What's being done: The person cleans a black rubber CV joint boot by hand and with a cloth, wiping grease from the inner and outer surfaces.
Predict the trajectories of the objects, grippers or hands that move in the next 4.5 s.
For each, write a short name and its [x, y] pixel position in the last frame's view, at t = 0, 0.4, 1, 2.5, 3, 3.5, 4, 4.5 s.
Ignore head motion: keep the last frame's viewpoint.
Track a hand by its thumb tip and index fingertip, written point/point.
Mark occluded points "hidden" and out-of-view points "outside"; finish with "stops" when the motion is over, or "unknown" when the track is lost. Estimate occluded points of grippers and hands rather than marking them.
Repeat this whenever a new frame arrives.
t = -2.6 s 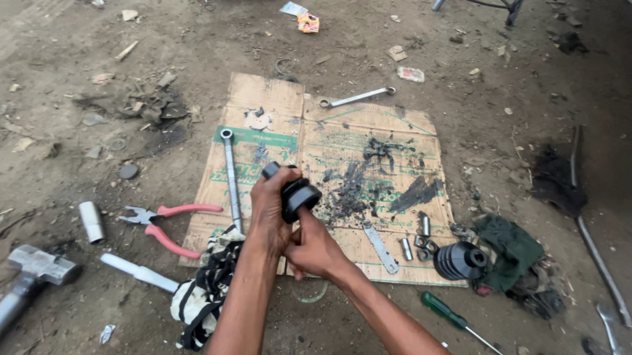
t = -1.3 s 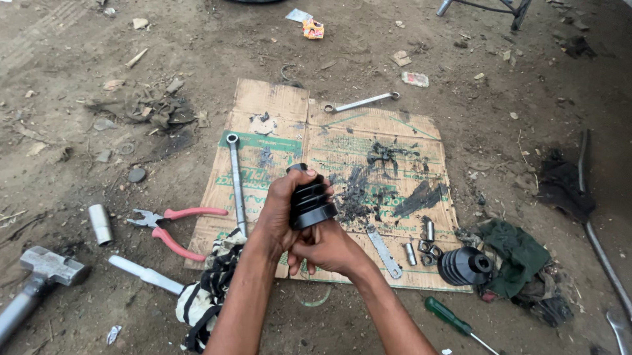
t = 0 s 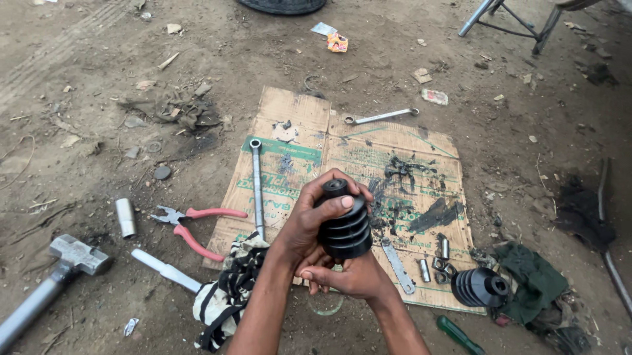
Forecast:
black rubber CV joint boot: [343, 221] [340, 220] [334, 215] [335, 212] [309, 194] [316, 201] [307, 189] [334, 197]
dark green cloth: [529, 282] [529, 282] [529, 282] [529, 282] [529, 282] [529, 282] [529, 282] [529, 268]
left hand: [350, 204]/[353, 193] [341, 199]/[352, 194] [330, 186]/[344, 186] [327, 165]/[337, 181] [282, 157]/[317, 163] [309, 165]/[319, 172] [285, 159]/[309, 163] [312, 171]/[327, 170]
right hand: [307, 272]/[308, 264] [312, 272]/[314, 285] [307, 259]/[293, 231] [352, 272]/[338, 276] [326, 253]/[318, 207] [292, 254]/[312, 204] [355, 252]/[360, 203] [523, 277]/[544, 267]

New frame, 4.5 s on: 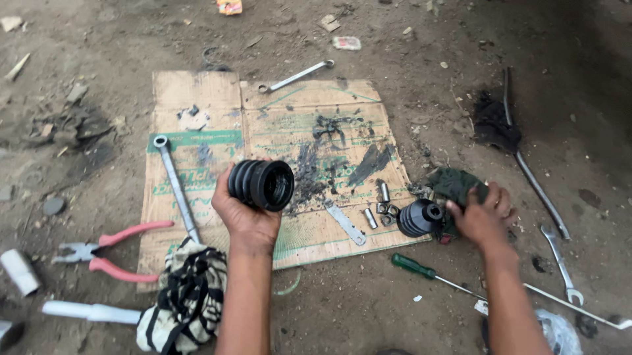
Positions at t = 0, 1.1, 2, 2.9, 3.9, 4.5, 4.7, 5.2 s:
black rubber CV joint boot: [261, 184] [307, 190] [346, 192] [357, 191] [341, 190] [362, 195] [368, 204] [374, 201]
dark green cloth: [457, 191] [465, 205] stops
left hand: [227, 164]/[244, 158] [280, 167]/[299, 169] [354, 169]/[347, 168] [360, 166]/[349, 152] [327, 154]/[329, 143] [328, 150]/[349, 162] [381, 168]/[356, 168] [378, 174]/[359, 149]
right hand: [454, 201]/[469, 187] [338, 213]/[321, 197] [340, 231]/[343, 229] [344, 231]/[340, 223] [331, 248]/[324, 196] [367, 225]/[365, 215] [371, 228]/[369, 216] [377, 245]/[383, 242]

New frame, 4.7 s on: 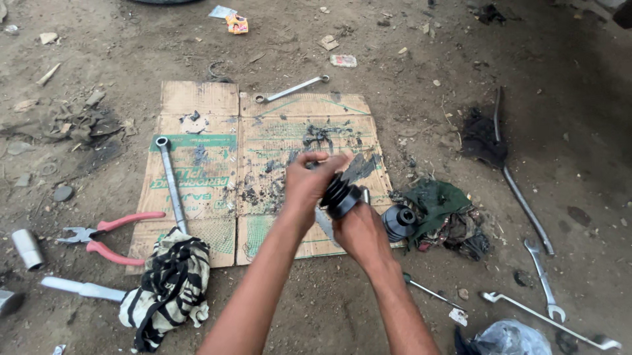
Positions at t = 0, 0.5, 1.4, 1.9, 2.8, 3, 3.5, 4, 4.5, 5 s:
black rubber CV joint boot: [337, 193] [328, 181] [334, 184] [341, 193] [343, 198] [333, 190] [302, 163] [283, 168] [301, 169] [327, 171]
dark green cloth: [434, 205] [434, 205] [434, 205] [434, 205] [434, 205] [434, 205] [434, 205] [444, 204] [441, 205] [454, 210]
left hand: [344, 158]/[327, 159] [330, 156]/[320, 136] [328, 152]/[335, 153] [342, 161]/[347, 165] [340, 177]/[340, 165] [331, 162]/[327, 154] [280, 133]/[306, 135] [255, 146]/[280, 142] [295, 144]/[300, 150] [342, 193]/[337, 151]
right hand: [340, 217]/[340, 207] [328, 220]/[334, 218] [313, 224]/[313, 203] [323, 229]/[323, 234] [336, 231]/[329, 237] [325, 222]/[319, 218] [341, 222]/[329, 181] [428, 234]/[442, 207] [446, 213]/[463, 205] [365, 190]/[369, 166]

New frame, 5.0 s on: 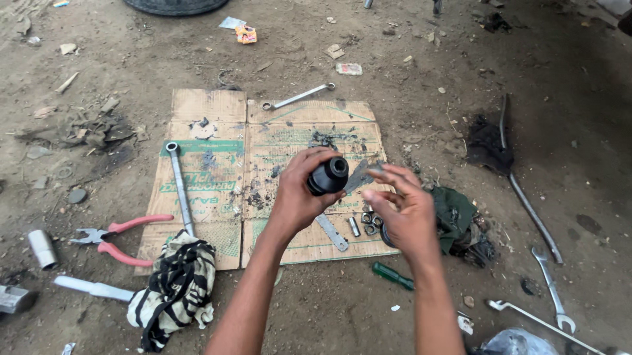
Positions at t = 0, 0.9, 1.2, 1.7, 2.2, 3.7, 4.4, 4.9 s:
black rubber CV joint boot: [327, 176] [315, 169] [309, 173] [318, 178] [317, 178] [311, 184] [331, 184] [324, 193]
dark green cloth: [452, 215] [452, 215] [445, 213] [444, 209] [449, 213] [440, 224] stops
left hand: [342, 198]/[337, 156] [318, 188]/[322, 153] [317, 188]/[317, 158] [323, 194]/[323, 159] [330, 193]/[315, 156] [321, 162]/[320, 162] [341, 167]/[339, 170] [345, 172]/[321, 171]
right hand: [364, 194]/[368, 171] [404, 187]/[392, 177] [450, 224]/[471, 205] [437, 232]/[460, 242] [451, 226]/[472, 209] [291, 226]/[292, 225] [313, 223]/[313, 208] [308, 236]/[308, 218]

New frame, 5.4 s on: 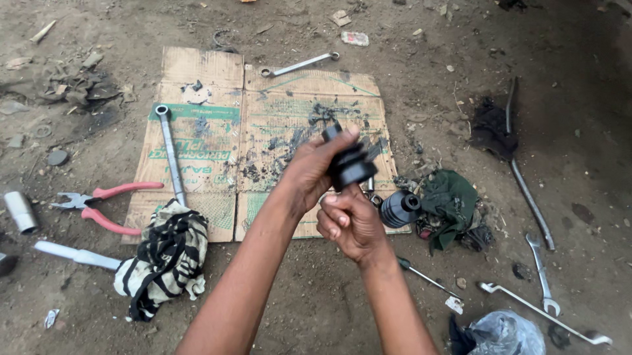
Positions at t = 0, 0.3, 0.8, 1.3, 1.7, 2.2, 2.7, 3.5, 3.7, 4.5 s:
black rubber CV joint boot: [347, 160] [326, 147] [327, 153] [342, 155] [337, 158] [335, 160] [347, 155] [326, 150] [310, 138] [291, 145]
left hand: [350, 131]/[352, 140] [318, 108]/[330, 126] [354, 133]/[323, 132] [337, 116]/[344, 139] [356, 143]/[322, 133] [354, 136]/[334, 142] [346, 126]/[349, 129] [325, 127]/[320, 107] [294, 117]/[301, 105] [267, 121]/[277, 120]
right hand: [331, 198]/[324, 169] [325, 201]/[350, 156] [309, 204]/[322, 179] [320, 196]/[321, 177] [317, 207]/[318, 179] [323, 206]/[325, 179] [345, 193]/[327, 174] [365, 189]/[365, 203] [352, 193]/[344, 184] [467, 165]/[484, 183]

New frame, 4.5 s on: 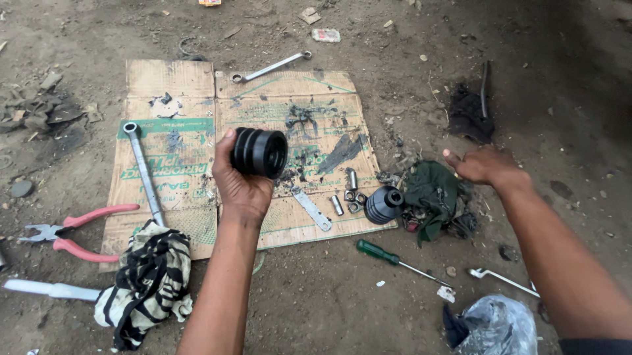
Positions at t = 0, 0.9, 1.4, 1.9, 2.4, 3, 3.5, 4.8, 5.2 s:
black rubber CV joint boot: [258, 153] [264, 157] [260, 159] [257, 162] [253, 162] [271, 162] [279, 164] [290, 152] [288, 157]
left hand: [228, 131]/[240, 127] [241, 133]/[246, 134] [223, 132]/[254, 134] [224, 127]/[249, 135] [219, 131]/[244, 138] [275, 129]/[271, 141] [287, 136]/[286, 148] [261, 116]/[284, 129] [308, 136]/[275, 140]
right hand: [447, 153]/[465, 169] [457, 176]/[474, 170] [391, 165]/[405, 140] [295, 200]/[275, 175] [286, 207]/[270, 175] [281, 207]/[279, 182] [307, 189]/[292, 173] [283, 204]/[282, 162] [302, 207]/[300, 174]

